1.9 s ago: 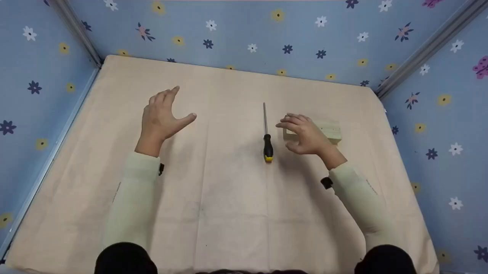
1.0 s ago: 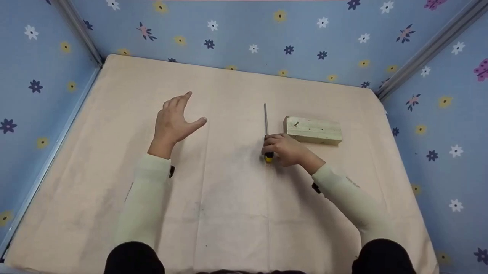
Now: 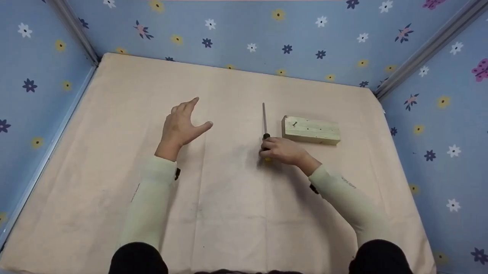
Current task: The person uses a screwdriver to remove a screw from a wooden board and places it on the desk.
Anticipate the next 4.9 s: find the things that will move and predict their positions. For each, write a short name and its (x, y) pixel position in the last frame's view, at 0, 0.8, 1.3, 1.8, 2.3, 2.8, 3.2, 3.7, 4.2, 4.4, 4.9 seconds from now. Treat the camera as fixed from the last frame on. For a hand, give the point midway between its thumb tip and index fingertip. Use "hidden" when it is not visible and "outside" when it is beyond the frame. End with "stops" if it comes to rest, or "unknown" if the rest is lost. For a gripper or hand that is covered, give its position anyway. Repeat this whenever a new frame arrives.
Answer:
black and yellow screwdriver: (266, 136) (283, 113) (304, 98) (320, 95) (330, 97) (329, 101) (327, 102) (325, 99) (322, 97) stops
left hand: (200, 107) (216, 111) (234, 114) (256, 122) (274, 124) (283, 126) stops
right hand: (258, 153) (272, 126) (296, 107) (315, 95) (333, 87) (337, 85) (337, 81) (335, 79) (333, 78) stops

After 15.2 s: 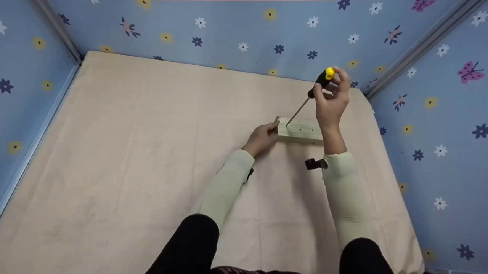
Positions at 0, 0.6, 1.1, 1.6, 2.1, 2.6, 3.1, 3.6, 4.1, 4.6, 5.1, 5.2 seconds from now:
black and yellow screwdriver: (311, 94) (311, 94) (311, 94) (311, 92) (314, 92) (324, 98) (339, 108) (352, 116) (355, 126) (354, 138) (352, 144) (351, 144)
right hand: (320, 74) (321, 74) (318, 73) (321, 71) (324, 70) (330, 72) (340, 78) (346, 89) (346, 102) (346, 116) (341, 124) (340, 125)

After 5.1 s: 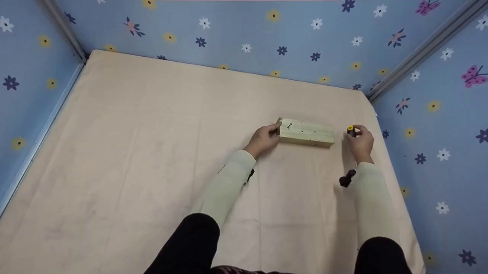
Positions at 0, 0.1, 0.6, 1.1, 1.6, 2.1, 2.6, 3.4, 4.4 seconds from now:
left hand: (275, 126) (275, 126) (274, 126) (275, 126) (275, 126) (275, 126) (284, 122) (287, 122) (288, 117)
right hand: (344, 127) (343, 128) (343, 130) (341, 125) (323, 125) (320, 129) stops

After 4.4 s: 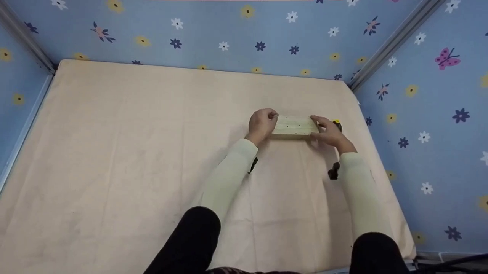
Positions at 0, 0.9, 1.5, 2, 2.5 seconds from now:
small dark screw: (276, 116) (261, 114) (251, 122) (249, 127) (247, 128)
left hand: (272, 114) (255, 112) (244, 119) (242, 126) (239, 126)

